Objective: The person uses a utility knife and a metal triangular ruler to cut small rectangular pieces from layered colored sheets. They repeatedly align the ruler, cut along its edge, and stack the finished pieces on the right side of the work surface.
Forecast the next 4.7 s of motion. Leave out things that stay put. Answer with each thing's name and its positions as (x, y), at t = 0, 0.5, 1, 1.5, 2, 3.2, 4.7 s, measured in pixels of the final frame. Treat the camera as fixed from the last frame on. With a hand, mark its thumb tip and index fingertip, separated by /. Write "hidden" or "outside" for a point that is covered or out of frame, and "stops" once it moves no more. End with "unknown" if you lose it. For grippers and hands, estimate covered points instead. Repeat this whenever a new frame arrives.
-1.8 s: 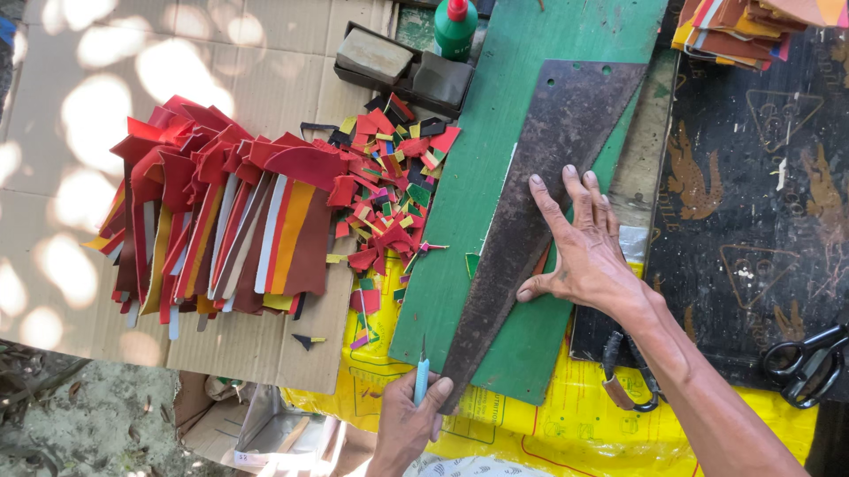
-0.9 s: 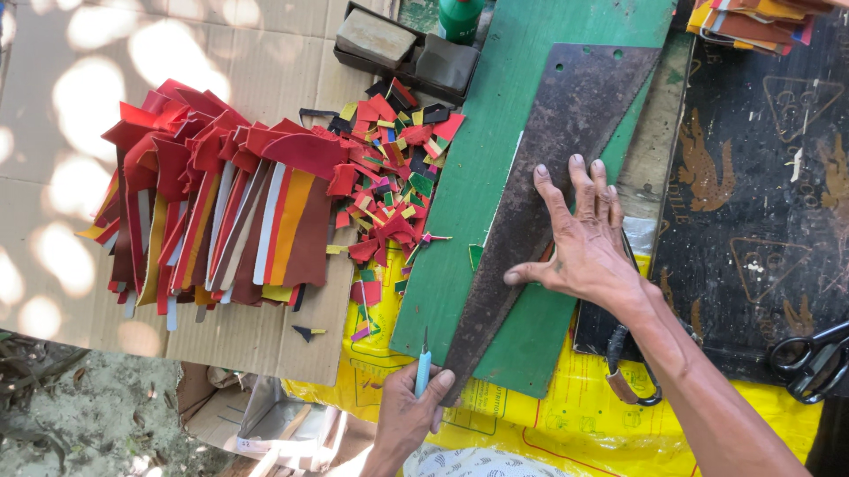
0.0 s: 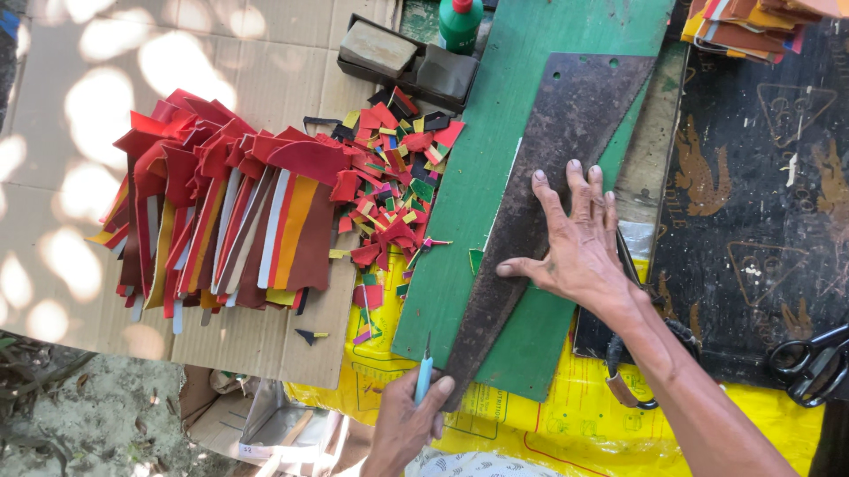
light blue utility knife: (423, 376) (470, 276) (506, 180) (509, 140) (502, 155) (482, 258) (476, 287)
left hand: (447, 382)/(445, 387) (470, 293)/(472, 271) (507, 185)/(506, 174) (505, 138)/(512, 137) (496, 148)/(506, 153) (481, 271)/(482, 259) (475, 298)/(475, 296)
right hand: (502, 274)/(541, 174) (495, 262)/(542, 170) (511, 259)/(544, 164) (504, 262)/(560, 159) (507, 260)/(559, 156) (503, 267)/(529, 175) (502, 265)/(529, 173)

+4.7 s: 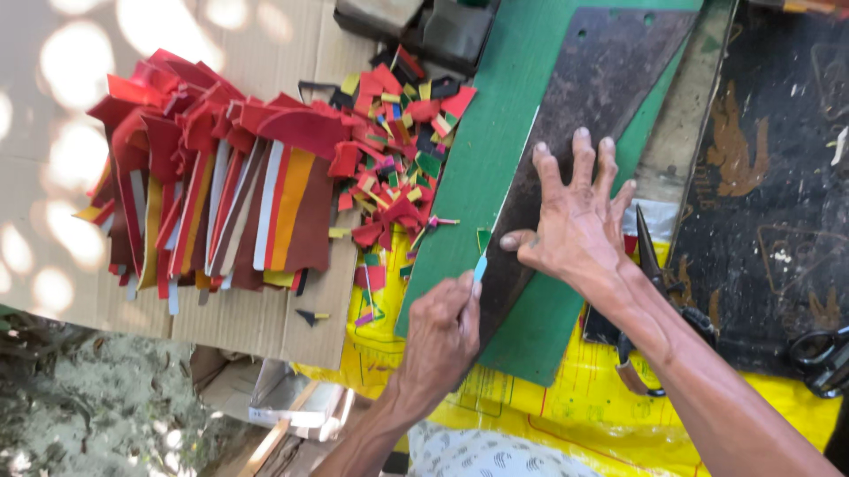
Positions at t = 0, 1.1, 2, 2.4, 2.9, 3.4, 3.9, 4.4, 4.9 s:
light blue utility knife: (479, 272) (488, 244) (490, 240) (490, 234) (486, 250) (477, 275) (466, 298) (487, 249) (490, 242)
left hand: (477, 283)/(477, 280) (484, 258)/(486, 243) (486, 255)/(487, 243) (487, 248)/(487, 235) (481, 272)/(484, 262) (471, 301)/(472, 284) (462, 315)/(465, 298) (483, 265)/(484, 254) (485, 260)/(487, 255)

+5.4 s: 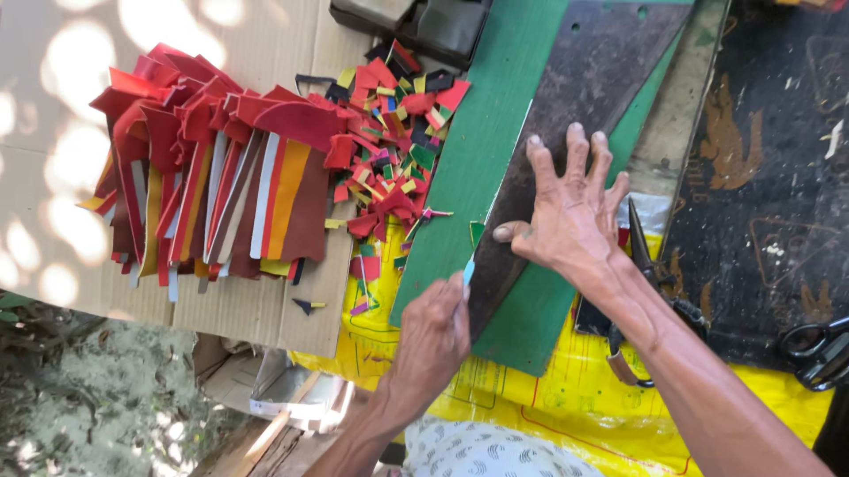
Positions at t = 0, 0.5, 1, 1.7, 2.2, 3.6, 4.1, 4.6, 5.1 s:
tapered metal saw blade: (543, 154) (543, 154) (543, 154) (543, 154) (543, 154) (506, 78) (526, 120) (530, 142) (547, 131)
light blue utility knife: (467, 274) (462, 224) (386, 217) (426, 189) (488, 93) (277, 244) (398, 284) (403, 297) (386, 306)
striped piece with green top: hidden hidden hidden hidden hidden (547, 187) (739, 161) stops
left hand: (461, 297)/(465, 280) (477, 231)/(467, 223) (401, 232)/(391, 235) (447, 202)/(444, 192) (502, 120)/(500, 98) (314, 250)/(321, 237) (420, 295)/(413, 295) (418, 309)/(412, 317) (404, 319)/(404, 335)
right hand: (501, 239)/(535, 141) (500, 238)/(535, 139) (500, 231)/(536, 141) (498, 226)/(560, 136) (500, 228)/(559, 141) (602, 175)/(608, 159) (723, 249)/(713, 240) (638, 181)/(645, 157) (360, 135)/(349, 116)

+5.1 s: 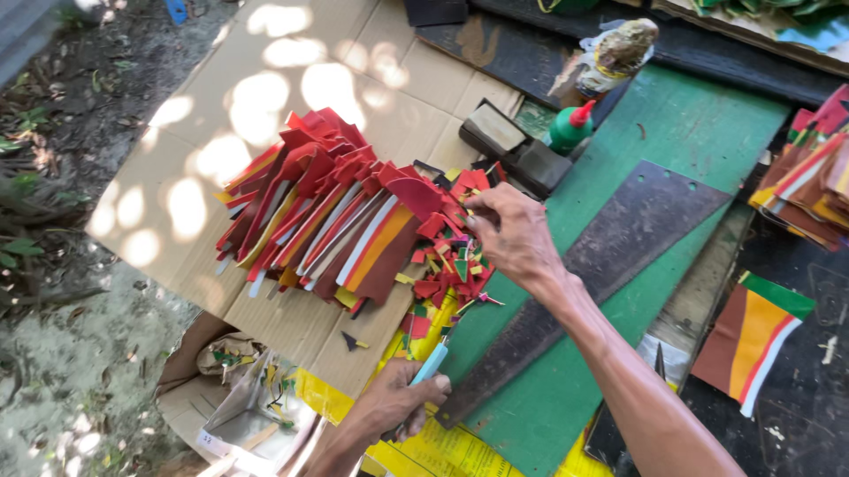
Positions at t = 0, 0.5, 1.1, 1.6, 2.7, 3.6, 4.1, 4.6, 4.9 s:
tapered metal saw blade: (600, 265) (589, 267) (573, 248) (591, 241) (587, 294) stops
light blue utility knife: (430, 366) (427, 366) (426, 322) (435, 301) (454, 414) (451, 415) (449, 419) stops
striped piece with red top: (387, 238) (397, 232) (593, 357) (571, 349) (557, 333) stops
left hand: (445, 383)/(436, 399) (443, 381)/(433, 399) (449, 345)/(446, 339) (458, 323)/(456, 324) (476, 423)/(467, 440) (477, 421)/(468, 443) (477, 430)/(466, 446) stops
right hand: (475, 219)/(472, 204) (431, 187)/(444, 180) (630, 320)/(662, 293) (545, 411)/(583, 374) (564, 315)/(582, 289) (565, 312)/(582, 288) (548, 394)/(580, 295) stops

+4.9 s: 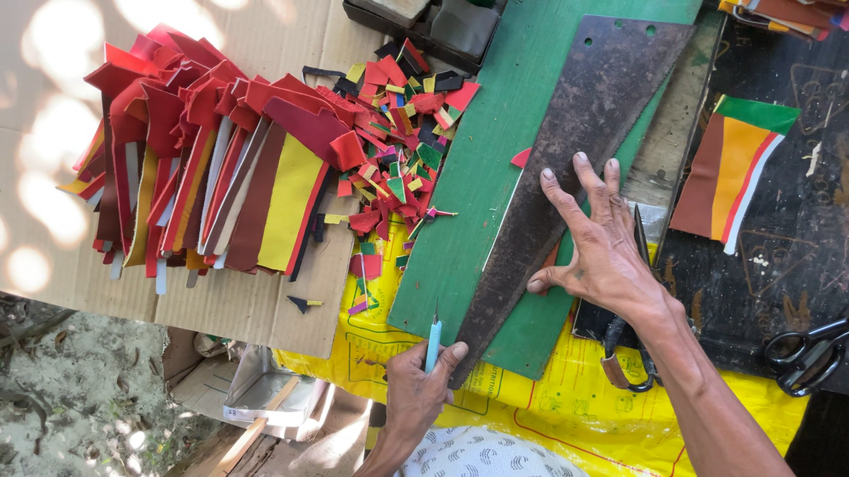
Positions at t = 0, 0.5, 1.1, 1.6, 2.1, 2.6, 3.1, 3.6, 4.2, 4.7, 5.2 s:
light blue utility knife: (432, 346) (433, 345) (433, 346) (424, 346) (496, 209) (532, 167) (523, 165) (525, 174) (520, 189) (525, 168) (521, 193)
left hand: (463, 346)/(456, 365) (464, 348)/(457, 367) (463, 350)/(457, 366) (450, 347)/(445, 356) (505, 218)/(504, 195) (536, 172)/(535, 166) (526, 173)/(526, 167) (523, 186)/(521, 187) (517, 198)/(518, 183) (524, 176)/(523, 177) (517, 207)/(521, 201)
right hand: (529, 296)/(545, 179) (531, 295)/(545, 178) (520, 281)/(544, 179) (517, 265)/(546, 178) (533, 228)/(548, 158) (547, 222)/(551, 151) (556, 203)/(542, 156) (537, 227)/(545, 159) (532, 229)/(545, 156) (533, 225)/(545, 153) (537, 225)/(550, 151)

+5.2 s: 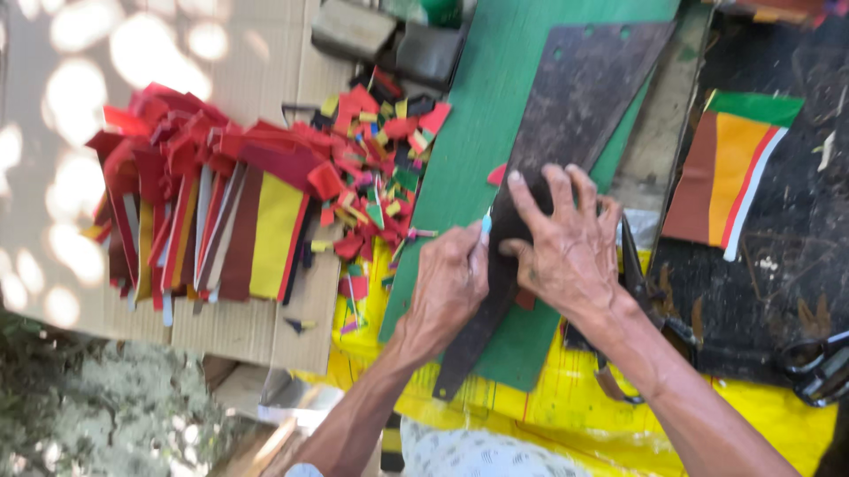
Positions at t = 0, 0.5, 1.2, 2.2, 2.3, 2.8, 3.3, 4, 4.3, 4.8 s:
tapered metal saw blade: (541, 175) (541, 175) (541, 175) (503, 170) (476, 147) (444, 148) (446, 144) (472, 131) (509, 161) (532, 177)
light blue utility knife: (486, 227) (493, 191) (473, 185) (347, 339) (273, 307) (220, 275) (219, 268) (260, 262) (353, 332) (417, 363)
striped piece with red top: (512, 240) (512, 240) (512, 240) (512, 240) (512, 240) (502, 237) (506, 236) (516, 211) (517, 221) (500, 219)
left hand: (482, 242)/(487, 234) (490, 200)/(492, 195) (484, 194)/(472, 198) (390, 345)/(374, 332) (314, 310)/(305, 284) (246, 265)/(256, 250) (250, 261)/(260, 247) (306, 270)/(312, 254) (385, 335)/(390, 324) (442, 359)/(443, 357)
right hand: (511, 254)/(514, 181) (509, 256)/(509, 183) (507, 250)/(511, 181) (543, 234)/(543, 202) (541, 248)/(530, 214) (539, 255)/(491, 217) (509, 268)/(462, 253) (491, 301)/(534, 233) (491, 288)/(524, 219) (518, 211)/(534, 167)

